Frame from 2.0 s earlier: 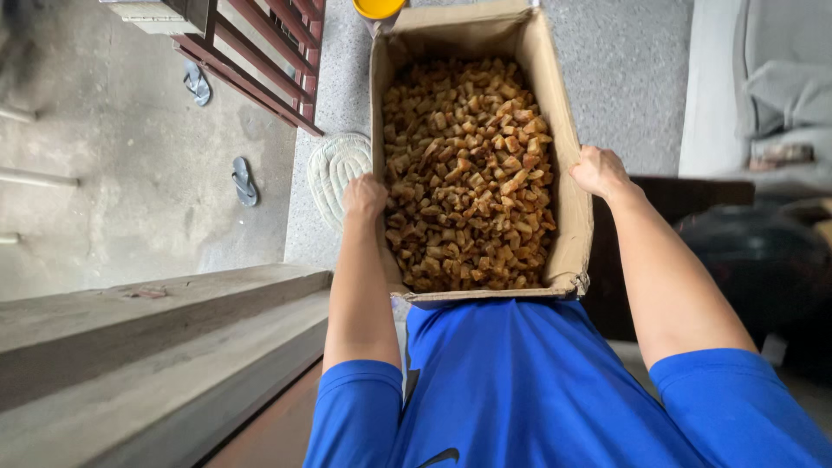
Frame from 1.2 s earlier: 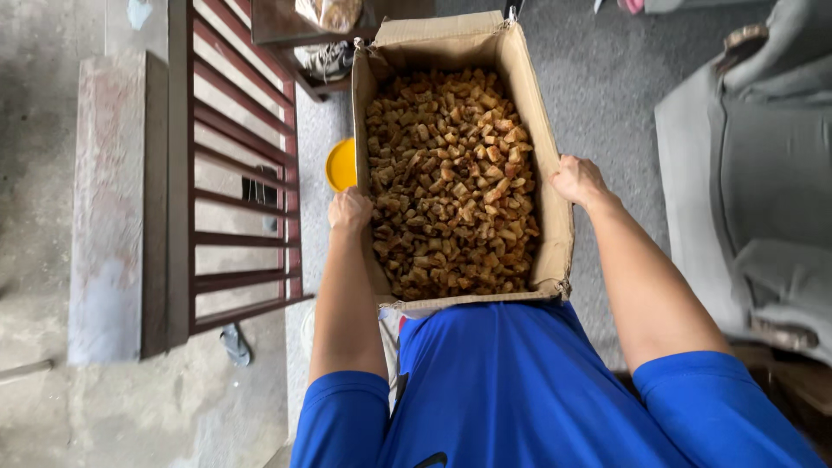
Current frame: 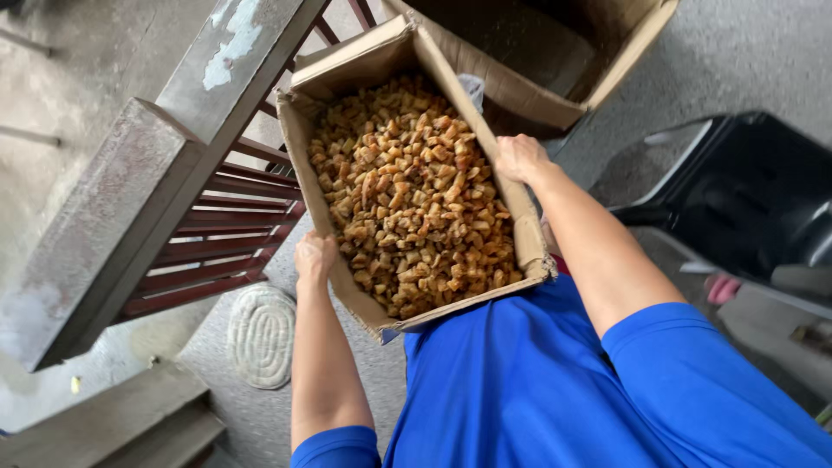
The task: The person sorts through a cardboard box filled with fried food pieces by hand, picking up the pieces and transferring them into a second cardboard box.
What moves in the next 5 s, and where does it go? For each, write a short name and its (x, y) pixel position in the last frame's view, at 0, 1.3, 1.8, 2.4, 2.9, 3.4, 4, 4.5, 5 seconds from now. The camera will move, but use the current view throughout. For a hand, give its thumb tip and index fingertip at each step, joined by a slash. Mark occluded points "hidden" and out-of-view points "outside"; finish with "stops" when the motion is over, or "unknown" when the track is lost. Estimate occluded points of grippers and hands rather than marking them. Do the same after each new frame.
cardboard box full of fried pieces: (411, 185) (447, 184) (445, 187) (430, 181) (444, 171) (445, 177) (443, 167) stops
cardboard box with dark stained bottom: (546, 52) (546, 52) (546, 52) (546, 52) (560, 24) (576, 33) (586, 16) stops
left hand: (330, 233)/(325, 233) (376, 240)/(378, 241) (390, 250)/(389, 249) (404, 252)/(396, 254) (420, 256)/(403, 251) (425, 269)/(404, 258) (453, 264)/(422, 269) (463, 277)/(433, 278) (460, 281)/(429, 281)
right hand: (503, 157)/(500, 147) (529, 142)/(529, 131) (519, 138)/(520, 132) (497, 151)/(486, 128) (526, 105)/(534, 95) (557, 130)/(574, 128) (567, 199)/(558, 199) (558, 204)/(559, 204) (554, 206)/(559, 208)

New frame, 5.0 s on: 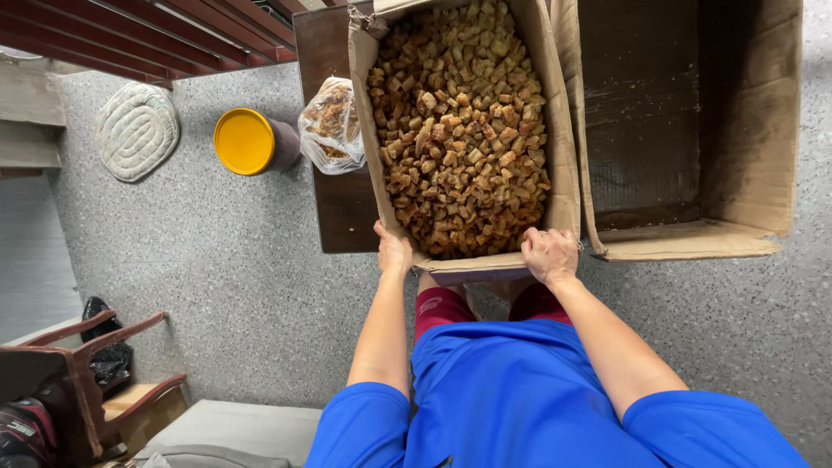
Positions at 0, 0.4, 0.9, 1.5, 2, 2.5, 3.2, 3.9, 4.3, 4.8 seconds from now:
flat reddish fried piece: hidden hidden hidden hidden (426, 115) (427, 165) (461, 178) outside hidden hidden
left hand: (405, 239)/(377, 220) (394, 225)/(361, 203) (378, 188)/(361, 172) (376, 182)/(362, 161) (428, 128)/(417, 112) (424, 171)/(433, 157) (452, 189)/(455, 178) (455, 14)/outside outside (473, 69)/(469, 33)
right hand: (528, 239)/(530, 241) (528, 232)/(527, 229) (568, 118)/(586, 91) (580, 123)/(597, 124) (495, 194)/(496, 179) (504, 191)/(503, 176) (499, 189)/(501, 178) (475, 199)/(490, 165) (472, 206)/(486, 171) (483, 185)/(501, 152)

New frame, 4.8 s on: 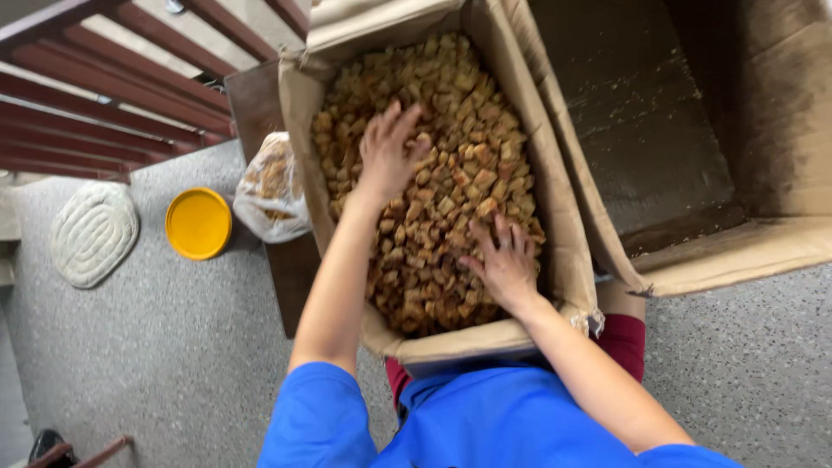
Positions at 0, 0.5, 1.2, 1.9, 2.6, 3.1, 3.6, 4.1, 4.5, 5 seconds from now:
handful of golden fried pieces: hidden hidden hidden hidden (458, 296) (453, 291) (450, 288) (444, 293) (459, 291) (487, 290)
left hand: (426, 143)/(416, 109) (453, 285)/(442, 248) (454, 279)/(417, 253) (382, 223)/(348, 202) (447, 309)/(431, 283) (429, 287)/(447, 275) (438, 291)/(448, 279) (428, 282)/(443, 282) (433, 319)/(419, 276) (415, 299)/(415, 278)
right hand: (462, 261)/(474, 222) (473, 283)/(482, 249) (452, 313)/(457, 264) (496, 233)/(513, 210) (473, 291)/(470, 272) (461, 289)/(451, 282) (462, 288)/(453, 275) (455, 294)/(449, 287) (476, 276)/(458, 274) (487, 267)/(474, 263)

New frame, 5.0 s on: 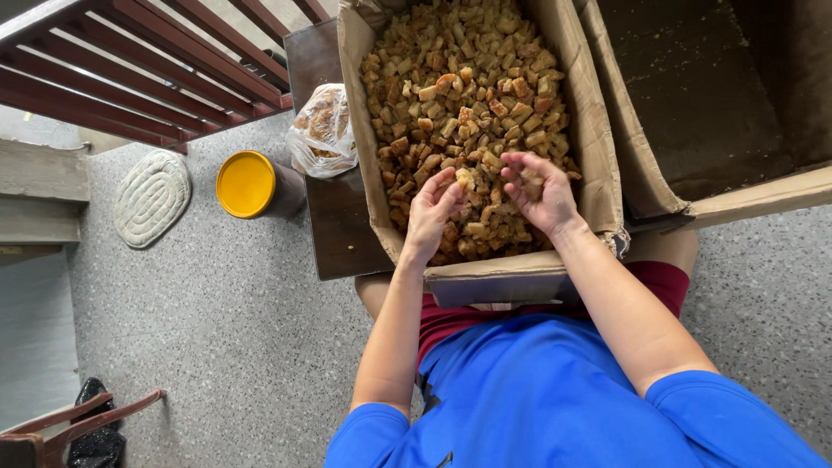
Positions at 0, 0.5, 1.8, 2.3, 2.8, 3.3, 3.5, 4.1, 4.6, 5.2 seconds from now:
handful of golden fried pieces: (528, 183) (505, 184) (488, 192) (520, 179) (526, 182) (525, 179) (510, 191) (504, 186) (511, 185) (526, 178)
left hand: (456, 188)/(456, 174) (489, 185)/(485, 178) (474, 194)/(472, 183) (436, 181)/(439, 178) (444, 163)/(435, 142) (435, 167)/(438, 154) (472, 171)/(469, 156) (468, 164)/(475, 157) (466, 162)/(483, 164) (459, 149)/(458, 132)
right hand: (530, 158)/(517, 156) (502, 178)/(498, 173) (485, 191)/(475, 182) (524, 163)/(519, 150) (538, 153)/(525, 154) (538, 143)/(521, 149) (519, 157)/(499, 160) (510, 164)/(492, 158) (523, 157)/(503, 159) (544, 148)/(526, 152)

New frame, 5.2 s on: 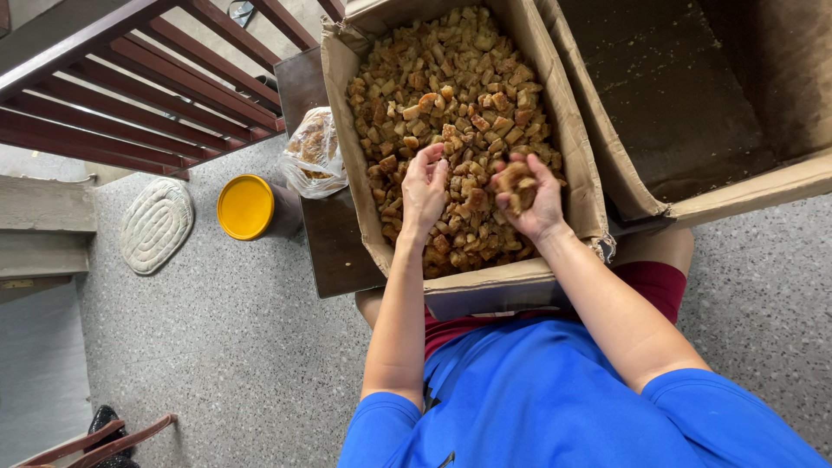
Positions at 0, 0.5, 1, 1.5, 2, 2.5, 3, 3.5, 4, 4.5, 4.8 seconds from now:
handful of golden fried pieces: (516, 186) (528, 179) (504, 186) (502, 186) (490, 196) (502, 191) (496, 202) (496, 195) (497, 198) (507, 199) (501, 192)
left hand: (447, 161)/(446, 145) (457, 201)/(445, 181) (484, 164)/(491, 156) (504, 193)/(496, 168) (484, 188)/(475, 166) (488, 192)/(480, 184) (479, 185)/(489, 172) (468, 168)/(465, 162) (477, 173)/(480, 166) (481, 173)/(487, 179) (472, 167)/(476, 162)
right hand: (532, 155)/(514, 160) (553, 153)/(533, 154) (532, 155)/(497, 152) (522, 151)/(493, 155) (494, 171)/(478, 176) (520, 164)/(503, 167) (500, 171)/(486, 179) (505, 175)/(496, 166) (498, 180)/(488, 176) (517, 162)/(502, 172) (518, 166)/(500, 165)

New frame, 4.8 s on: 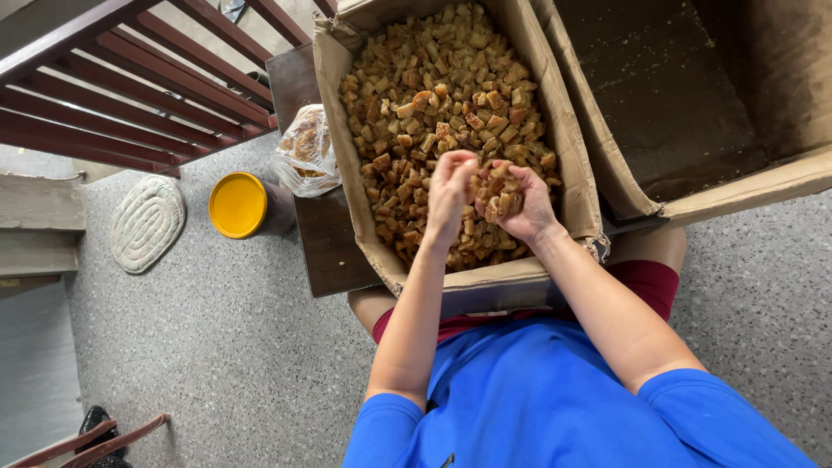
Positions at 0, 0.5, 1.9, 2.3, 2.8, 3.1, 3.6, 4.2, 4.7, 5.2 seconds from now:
handful of golden fried pieces: (498, 191) (507, 192) (695, 101) stops
handful of golden fried pieces: hidden hidden (457, 171) (480, 172) (476, 175) (476, 175) (476, 186) (483, 172) (496, 174) (486, 178)
left hand: (470, 165)/(473, 161) (427, 184)/(425, 175) (474, 183)/(451, 146) (465, 154)/(467, 140) (446, 169)/(451, 143) (451, 159)/(450, 144) (464, 168)/(467, 164) (440, 159)/(446, 156) (499, 192)/(498, 163) (491, 195)/(480, 171)
right hand: (515, 164)/(497, 164) (528, 147)/(498, 156) (501, 155)/(487, 150) (521, 141)/(477, 146) (523, 142)/(475, 148) (499, 151)/(471, 155) (483, 168)/(468, 166) (500, 154)/(480, 153) (521, 147)/(476, 150) (520, 142)/(471, 150)

